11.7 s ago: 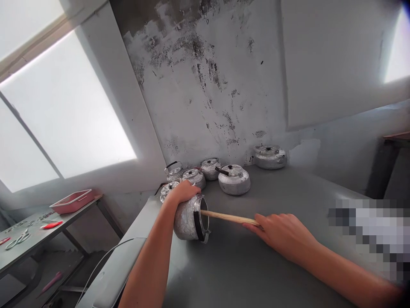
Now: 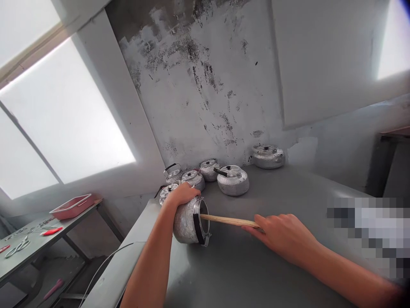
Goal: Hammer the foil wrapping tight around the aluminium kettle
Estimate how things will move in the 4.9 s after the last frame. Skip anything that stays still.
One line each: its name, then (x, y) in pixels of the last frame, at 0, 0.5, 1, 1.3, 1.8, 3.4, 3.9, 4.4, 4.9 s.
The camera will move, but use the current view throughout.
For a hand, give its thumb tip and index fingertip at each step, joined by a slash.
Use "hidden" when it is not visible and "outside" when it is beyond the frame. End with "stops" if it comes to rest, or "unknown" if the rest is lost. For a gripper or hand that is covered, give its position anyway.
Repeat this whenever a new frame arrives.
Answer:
foil-wrapped lidless aluminium kettle: hidden hidden (190, 219) (203, 211) (199, 205) (211, 202) stops
wooden-handled hammer: (233, 222) (233, 222) (236, 225) (242, 227) (232, 220) (238, 248) (238, 248) (238, 248) (237, 245)
right hand: (246, 226)/(266, 233) (246, 225)/(266, 234) (245, 227)/(267, 239) (246, 226)/(271, 245) (245, 222)/(271, 236) unknown

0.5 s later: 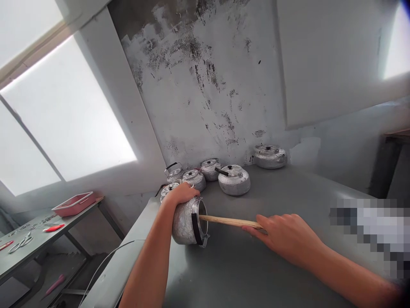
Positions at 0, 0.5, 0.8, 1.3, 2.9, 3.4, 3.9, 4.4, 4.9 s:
foil-wrapped lidless aluminium kettle: hidden (190, 218) (203, 211) (199, 204) (211, 202) (212, 202) (210, 202) (209, 202) (191, 208)
wooden-handled hammer: (233, 222) (236, 225) (243, 227) (233, 220) (238, 248) (238, 248) (238, 248) (237, 245) (228, 236)
right hand: (246, 225)/(267, 235) (245, 227)/(268, 239) (246, 226)/(272, 245) (246, 221)/(272, 236) unknown

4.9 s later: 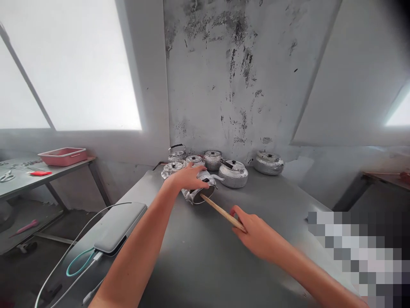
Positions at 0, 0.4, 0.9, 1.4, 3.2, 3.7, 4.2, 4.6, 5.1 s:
foil-wrapped lidless aluminium kettle: (198, 187) (186, 191) (192, 190) (203, 191) hidden (200, 193) stops
wooden-handled hammer: (227, 216) (236, 224) (244, 210) (240, 202) (239, 207) (240, 207) (244, 207) (240, 208) (241, 204)
left hand: (208, 185)/(206, 169) (196, 186)/(189, 170) (205, 178)/(197, 164) (220, 178)/(207, 164) unknown
right hand: (237, 227)/(233, 223) (261, 237)/(257, 238) (259, 222)/(273, 234) (249, 208)/(256, 212) (235, 208)/(215, 197) (239, 210)/(218, 196) (245, 210)/(221, 195) (240, 211)/(218, 197) (241, 209)/(219, 196)

